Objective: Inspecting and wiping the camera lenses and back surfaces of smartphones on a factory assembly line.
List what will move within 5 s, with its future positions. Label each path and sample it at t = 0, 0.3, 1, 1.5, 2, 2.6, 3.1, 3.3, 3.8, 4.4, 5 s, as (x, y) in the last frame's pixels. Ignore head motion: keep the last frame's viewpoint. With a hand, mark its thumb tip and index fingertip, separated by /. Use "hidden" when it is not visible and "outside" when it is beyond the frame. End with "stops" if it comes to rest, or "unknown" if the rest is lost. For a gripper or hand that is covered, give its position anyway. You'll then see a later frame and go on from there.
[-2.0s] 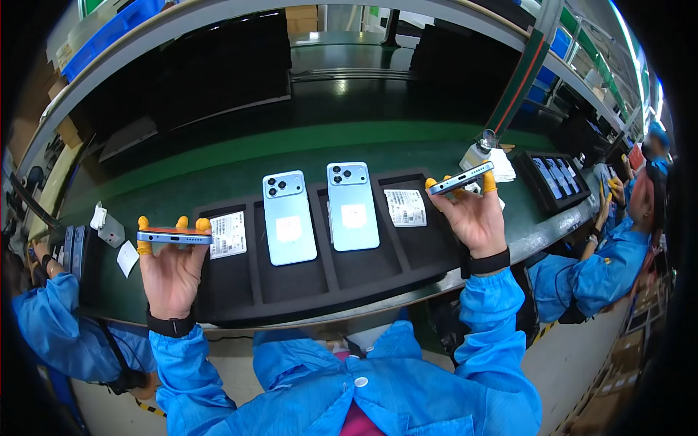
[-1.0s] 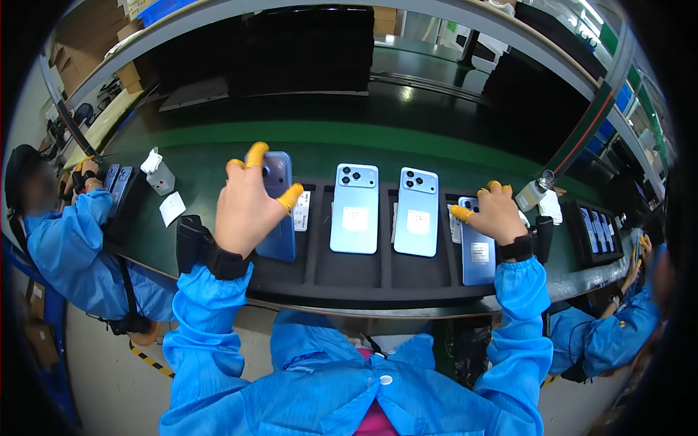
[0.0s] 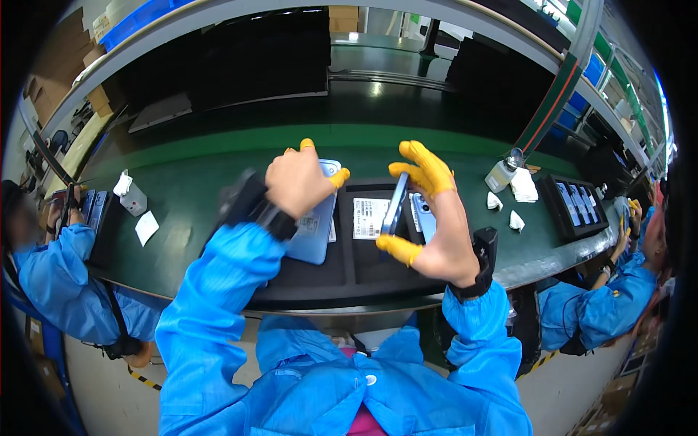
light blue smartphone: (261, 263) (261, 263) (261, 263) (261, 263) (261, 263) (261, 263) (261, 263) (261, 263) (301, 122) (408, 100) (408, 100)
light blue smartphone: (314, 218) (335, 255) (293, 213) (298, 190) (289, 194) (316, 241) (315, 243) (315, 243) (344, 137) (435, 104) (435, 104)
light blue smartphone: (395, 207) (398, 241) (422, 201) (417, 185) (423, 191) (382, 236) (383, 239) (383, 239) (391, 149) hidden hidden
light blue smartphone: (425, 218) (425, 218) (425, 218) (425, 218) (425, 218) (425, 218) (425, 218) (425, 218) (434, 141) hidden hidden
black foam tray: (349, 245) (349, 245) (349, 245) (349, 245) (349, 245) (349, 245) (344, 240) (349, 241) (368, 140) (440, 108) (440, 108)
left hand: (342, 177)/(308, 154) (352, 293)/(350, 200) (287, 194)/(268, 156) (243, 157)/(278, 175) (238, 164)/(280, 180) (341, 214)/(308, 186) (220, 252)/(204, 243) (219, 267)/(204, 257) (265, 133)/(258, 129) (252, 197)/(249, 173) (219, 230)/(207, 221)
right hand: (384, 238)/(410, 150) (392, 277)/(417, 181) (434, 179)/(450, 147) (454, 159)/(422, 168) (457, 164)/(445, 153) (356, 224)/(380, 180) (466, 240)/(478, 232) (476, 250)/(485, 238) (459, 157)/(467, 156) (445, 231)/(450, 213) (457, 207)/(466, 200)

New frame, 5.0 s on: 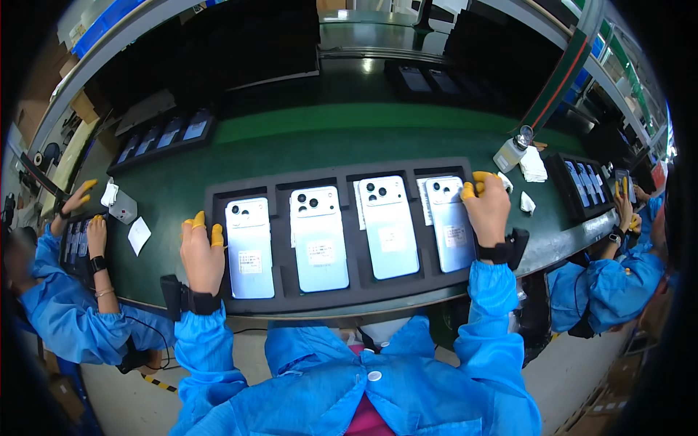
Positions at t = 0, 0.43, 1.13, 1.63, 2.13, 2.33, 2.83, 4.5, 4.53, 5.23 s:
light blue smartphone: (250, 247) (247, 249) (248, 248) (255, 231) (264, 236) (262, 239) (257, 209) (238, 191) (238, 191) (251, 217)
light blue smartphone: (318, 239) (319, 240) (319, 241) (320, 230) (322, 229) (322, 229) (322, 229) (312, 198) (316, 198) (315, 203)
light blue smartphone: (389, 227) (394, 230) (393, 230) (388, 228) (390, 227) (390, 227) (390, 227) (370, 193) (373, 194) (376, 201)
light blue smartphone: (452, 223) (458, 227) (458, 226) (449, 232) (443, 231) (442, 230) (442, 201) (433, 181) stops
left hand: (215, 228)/(202, 220) (210, 233)/(199, 235) (210, 231)/(199, 234) (230, 205)/(217, 189) (266, 193)/(264, 186) (273, 191)/(265, 188) (269, 161)/(254, 152) (326, 156)/(312, 141) (324, 153)/(310, 138) (252, 162)/(235, 151)
right hand: (468, 187)/(476, 180) (480, 192)/(490, 182) (476, 191)/(487, 182) (465, 194)/(474, 189) (427, 182)/(437, 183) (429, 180)/(436, 179) (421, 159)/(440, 145) (351, 163)/(363, 137) (351, 162)/(365, 137) (360, 172)/(378, 154)

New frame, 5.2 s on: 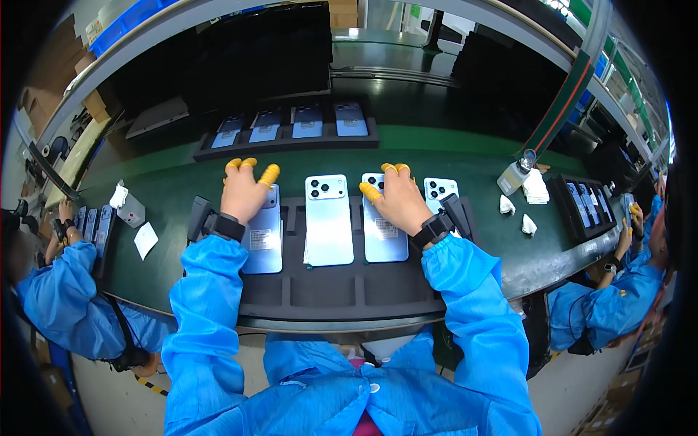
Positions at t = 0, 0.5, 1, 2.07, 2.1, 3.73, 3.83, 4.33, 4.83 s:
light blue smartphone: (263, 231) (269, 232) (266, 210) stops
left hand: (266, 177)/(248, 165) (284, 180)/(268, 157) (378, 241)/(365, 190) (372, 238)/(362, 191) (372, 238)/(362, 191) (372, 238)/(361, 190) (372, 238)/(360, 190) (371, 238)/(360, 191) (365, 235)/(356, 189)

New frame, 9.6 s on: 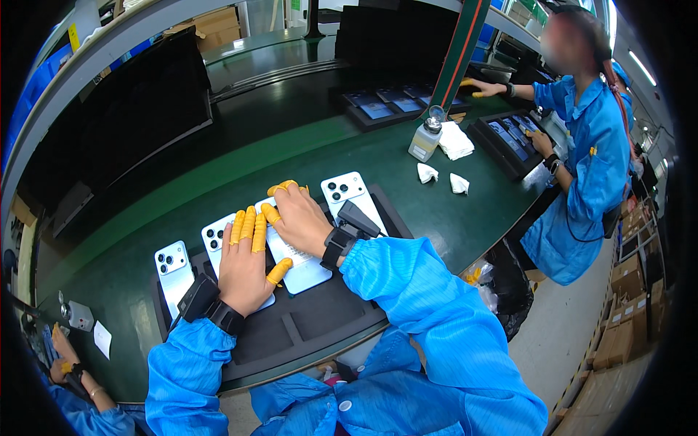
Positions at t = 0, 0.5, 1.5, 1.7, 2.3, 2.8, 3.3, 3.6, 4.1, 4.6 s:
right hand: (275, 212)/(277, 197) (275, 212)/(277, 198) (268, 209)/(273, 195) (266, 209)/(273, 197) (267, 210)/(272, 198) (266, 209)/(272, 198) (264, 211)/(270, 197) (265, 210)/(271, 197) (267, 210)/(271, 198) (269, 195)/(278, 180)

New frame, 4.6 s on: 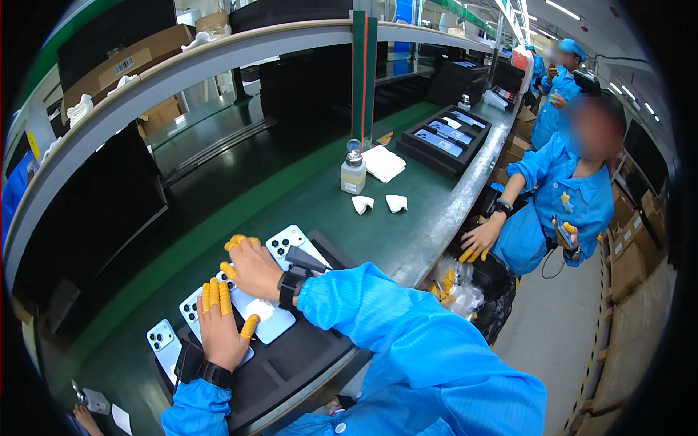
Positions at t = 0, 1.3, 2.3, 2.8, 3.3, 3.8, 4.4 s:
right hand: (228, 264)/(232, 248) (440, 120)/(447, 93) (317, 210)/(313, 200) stops

